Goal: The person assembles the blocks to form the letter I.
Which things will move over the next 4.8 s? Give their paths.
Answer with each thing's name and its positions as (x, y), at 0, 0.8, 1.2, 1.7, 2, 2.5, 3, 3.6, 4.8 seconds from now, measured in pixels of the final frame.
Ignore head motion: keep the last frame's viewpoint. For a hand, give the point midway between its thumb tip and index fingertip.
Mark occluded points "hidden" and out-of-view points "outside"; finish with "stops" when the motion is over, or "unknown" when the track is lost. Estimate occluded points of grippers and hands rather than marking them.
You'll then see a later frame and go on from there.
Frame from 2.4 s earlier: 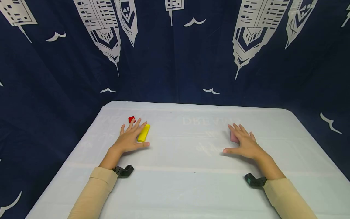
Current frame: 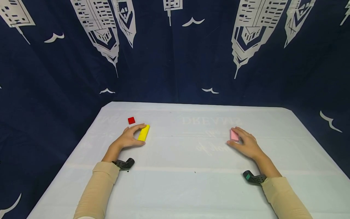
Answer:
long yellow block: (144, 133) (144, 133) (148, 131) (151, 130) (154, 130) (159, 129) (164, 129) (171, 130) (183, 135)
left hand: (149, 134) (150, 134) (153, 132) (157, 132) unknown

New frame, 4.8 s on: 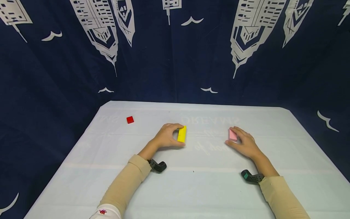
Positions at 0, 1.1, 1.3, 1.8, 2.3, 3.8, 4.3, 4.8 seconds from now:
long yellow block: (182, 134) (186, 139) stops
pink rectangular block: (233, 135) (233, 135) (233, 135) (233, 135) (233, 135) (228, 135) (220, 134) (215, 135)
left hand: (188, 136) (193, 140) (193, 140) (193, 141) (193, 138) unknown

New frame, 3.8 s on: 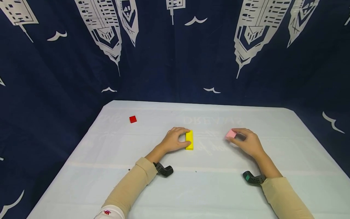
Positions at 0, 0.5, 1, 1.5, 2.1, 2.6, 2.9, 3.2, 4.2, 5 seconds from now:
pink rectangular block: (231, 135) (223, 134) (218, 135) (213, 136) (205, 140) (198, 144) (195, 148) (193, 152) (188, 160) (188, 160)
right hand: (234, 134) (226, 134) (221, 135) (216, 137) (208, 140) (201, 145) (198, 149) (195, 153) (191, 160) (191, 161)

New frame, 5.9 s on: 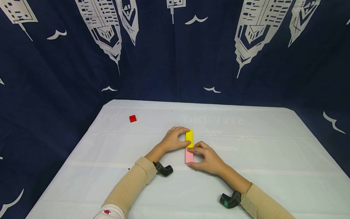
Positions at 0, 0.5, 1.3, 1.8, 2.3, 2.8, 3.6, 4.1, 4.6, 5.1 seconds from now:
left hand: (194, 136) (194, 136) (194, 136) (194, 137) (194, 136) (193, 136) (190, 133) (166, 121) (146, 116) (137, 117)
right hand: (192, 157) (192, 157) (194, 148) (193, 145) stops

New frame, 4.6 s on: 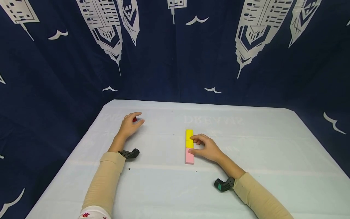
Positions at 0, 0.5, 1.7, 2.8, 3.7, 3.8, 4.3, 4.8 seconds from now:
small red square block: (134, 119) (134, 119) (134, 118) hidden (165, 118) (166, 119) (172, 120) (177, 121)
left hand: (146, 117) (137, 117) (137, 118) unknown

